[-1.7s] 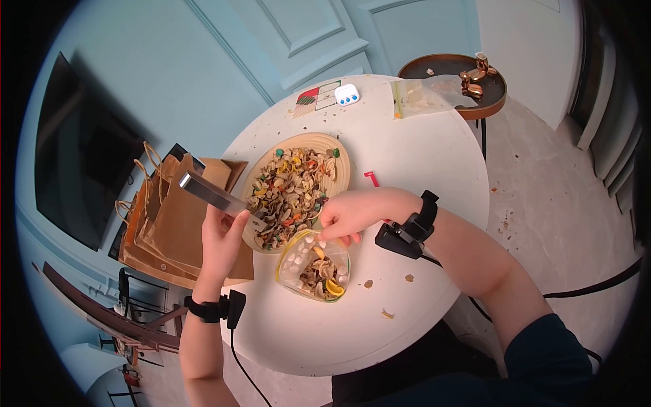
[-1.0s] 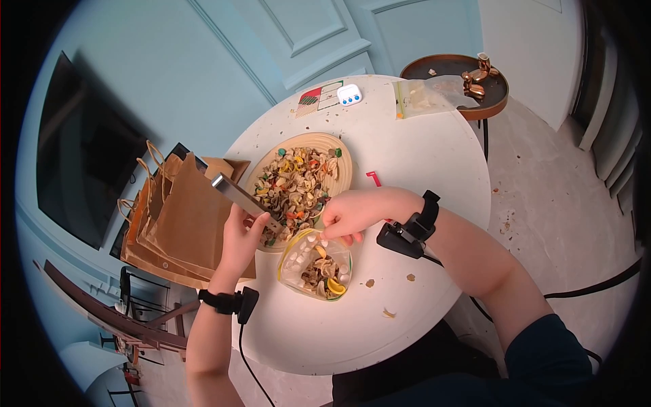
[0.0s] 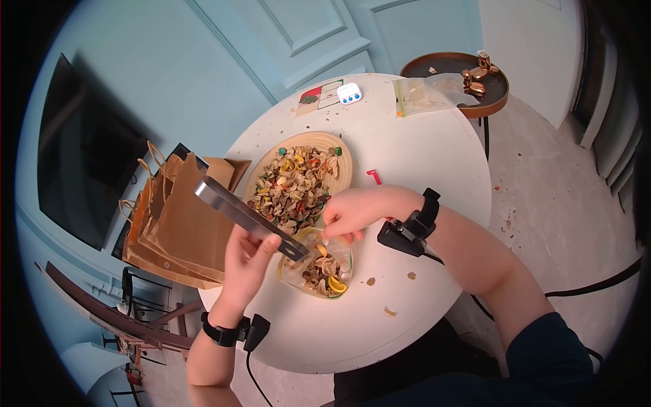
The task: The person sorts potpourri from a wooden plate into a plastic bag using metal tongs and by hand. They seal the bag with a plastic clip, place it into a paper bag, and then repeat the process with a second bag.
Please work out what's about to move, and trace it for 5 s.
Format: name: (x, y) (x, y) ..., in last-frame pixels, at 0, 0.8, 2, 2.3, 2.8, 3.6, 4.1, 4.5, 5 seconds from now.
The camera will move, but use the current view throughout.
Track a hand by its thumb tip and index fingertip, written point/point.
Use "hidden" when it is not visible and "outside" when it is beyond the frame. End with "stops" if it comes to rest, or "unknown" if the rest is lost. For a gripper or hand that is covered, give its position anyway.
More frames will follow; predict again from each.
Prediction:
metal tongs: (250, 220) (243, 188) (239, 180) (239, 211) (227, 195) (247, 190) (244, 209) (238, 215) (233, 186)
left hand: (272, 234)/(266, 219) (262, 198)/(252, 182) (261, 189)/(253, 177) (262, 223)/(254, 206) (248, 204)/(237, 191) (263, 200)/(252, 187) (266, 222)/(259, 205) (261, 230)/(254, 213) (259, 198)/(247, 183)

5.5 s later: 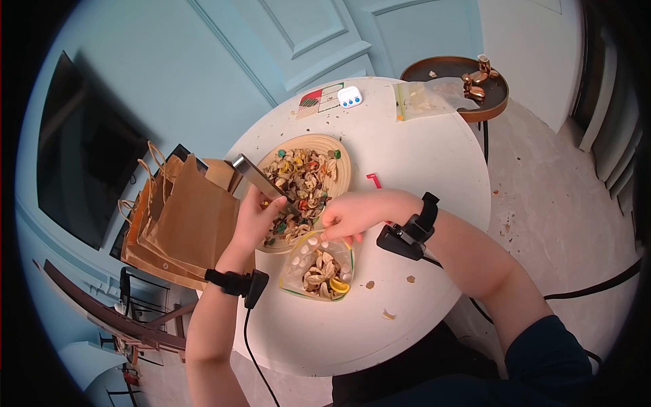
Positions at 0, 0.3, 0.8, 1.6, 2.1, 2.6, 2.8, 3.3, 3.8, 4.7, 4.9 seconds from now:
metal tongs: (263, 184) (257, 183) (252, 224) (267, 186) (254, 186) (244, 206) (258, 226) (233, 198) (235, 205) (249, 216) (264, 212)
zip bag with orange dots: (316, 266) (316, 266) (316, 267) (316, 266) (316, 266) (316, 265) (317, 266) (317, 266) (317, 267) (310, 275) (307, 276)
left hand: (283, 199)/(275, 181) (279, 199)/(272, 185) (280, 246)/(271, 228) (279, 199)/(270, 184) (272, 200)/(266, 189) (263, 219)/(259, 199) (283, 248)/(272, 228) (250, 209)/(244, 191) (251, 208)/(246, 199) (284, 242)/(269, 221) (293, 242)/(279, 220)
right hand: (327, 237)/(343, 239) (328, 238)/(344, 239) (325, 238)/(344, 238) (328, 238)/(345, 239) (328, 238)/(343, 239) (327, 237)/(342, 238) (326, 237)/(344, 237) (325, 237)/(345, 238) (324, 238)/(343, 238) (297, 253)/(299, 230) (301, 252)/(299, 228)

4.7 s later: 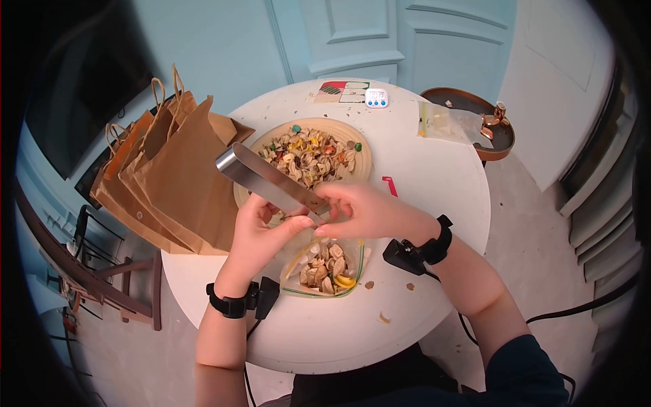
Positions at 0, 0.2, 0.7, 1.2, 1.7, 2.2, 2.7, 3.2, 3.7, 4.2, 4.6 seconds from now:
metal tongs: (273, 182) (290, 183) (378, 121) (384, 125) (296, 136) (287, 145) (334, 166) (314, 145) (323, 193) (325, 211) (340, 132)
left hand: (308, 221)/(295, 194) (318, 224)/(307, 196) (305, 269)/(295, 256) (302, 250)/(285, 262) (302, 248)/(286, 263) (302, 248)/(292, 263) (303, 248)/(290, 261) (300, 248)/(290, 262) (301, 246)/(291, 262) (301, 252)/(287, 263) (302, 254)/(290, 262)
right hand: (319, 237)/(319, 213) (320, 236)/(320, 211) (348, 157)/(347, 144) (352, 152)/(354, 142) (286, 173)/(293, 161) (286, 181)/(294, 170) (306, 224)/(304, 200) (296, 196)/(300, 190) (306, 252)/(300, 232) (306, 265)/(298, 242) (308, 181)/(310, 161)

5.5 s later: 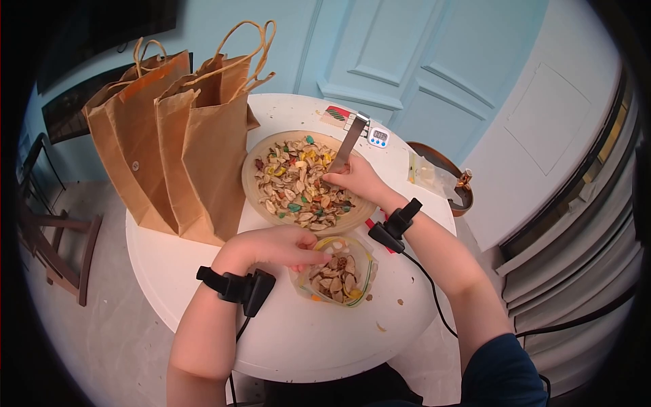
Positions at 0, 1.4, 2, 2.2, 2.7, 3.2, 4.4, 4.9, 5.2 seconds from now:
metal tongs: (346, 149) (337, 150) (354, 143) (390, 172) (350, 137) (301, 136) (366, 129) (347, 130) (346, 131)
right hand: (324, 175)/(328, 164) (324, 178)/(326, 170) (334, 174)/(338, 172) (356, 215)/(347, 201) (321, 172)/(322, 164) (289, 163)/(294, 161) (347, 149)/(351, 146) (329, 151)/(330, 151) (330, 155)/(334, 157)

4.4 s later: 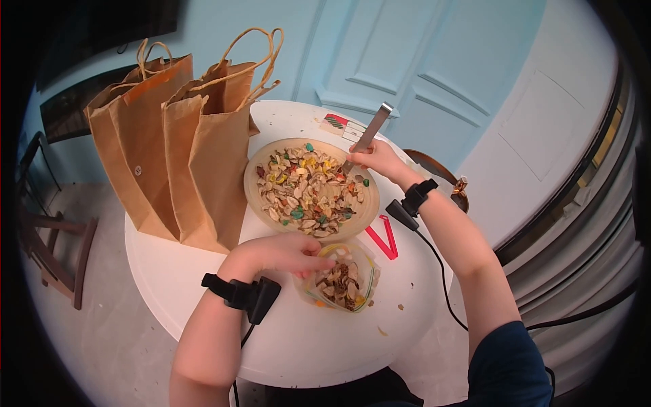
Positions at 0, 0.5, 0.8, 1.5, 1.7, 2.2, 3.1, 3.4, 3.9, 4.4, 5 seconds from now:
metal tongs: (367, 137) (348, 138) (347, 140) (387, 189) (375, 134) (342, 134) (415, 181) (404, 187) (416, 214) (422, 220) (504, 255)
zip bag with orange dots: (337, 275) (338, 276) (338, 276) (338, 277) (337, 276) (337, 275) (339, 277) (338, 277) (345, 278) (370, 287) (365, 271)
left hand: (335, 265)/(312, 272) (335, 266)/(312, 273) (333, 266)/(314, 274) (334, 266)/(313, 274) (333, 265)/(313, 273) (334, 265)/(312, 274) (333, 266)/(312, 273) (335, 264)/(312, 273) (338, 271)/(318, 271) (331, 335)/(351, 311) (335, 280)/(328, 280)
right hand: (349, 157)/(352, 154) (330, 159)/(331, 159) (331, 163)/(334, 165) (357, 231)/(350, 225) (347, 154)/(346, 154) (326, 153)/(332, 149) (386, 209)/(375, 199) (404, 194)/(414, 208) (408, 225)/(419, 231) (404, 230)/(413, 229) (404, 284)/(395, 272)

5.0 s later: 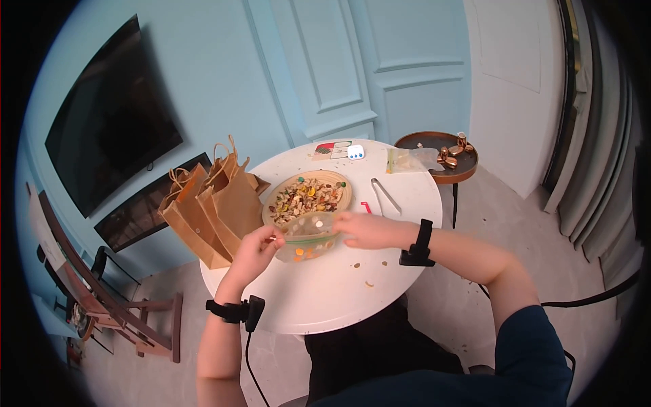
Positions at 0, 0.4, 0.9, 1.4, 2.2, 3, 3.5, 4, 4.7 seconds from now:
zip bag with orange dots: (308, 237) (303, 236) (319, 239) (325, 244) (316, 245) (306, 247) (297, 249) (300, 251) (305, 248)
red plastic sealing clip: (367, 208) (367, 208) (367, 208) (367, 208) (367, 208) (356, 217) (348, 214) (305, 214) (290, 217)
left hand: (282, 242)/(279, 243) (254, 225)/(252, 227) (273, 220)/(273, 218) (282, 224)/(279, 226) (263, 232)/(258, 237) (255, 240)/(250, 244) (248, 241)/(246, 243) (248, 243)/(246, 247) (279, 218)/(275, 212)
right hand: (346, 240)/(337, 234) (335, 218)/(334, 210) (306, 223)/(297, 196) (296, 221)/(301, 215) (350, 208)/(357, 206) (363, 225)/(365, 216) (359, 220)/(362, 223) (321, 223)/(318, 203) (305, 221)/(304, 210)

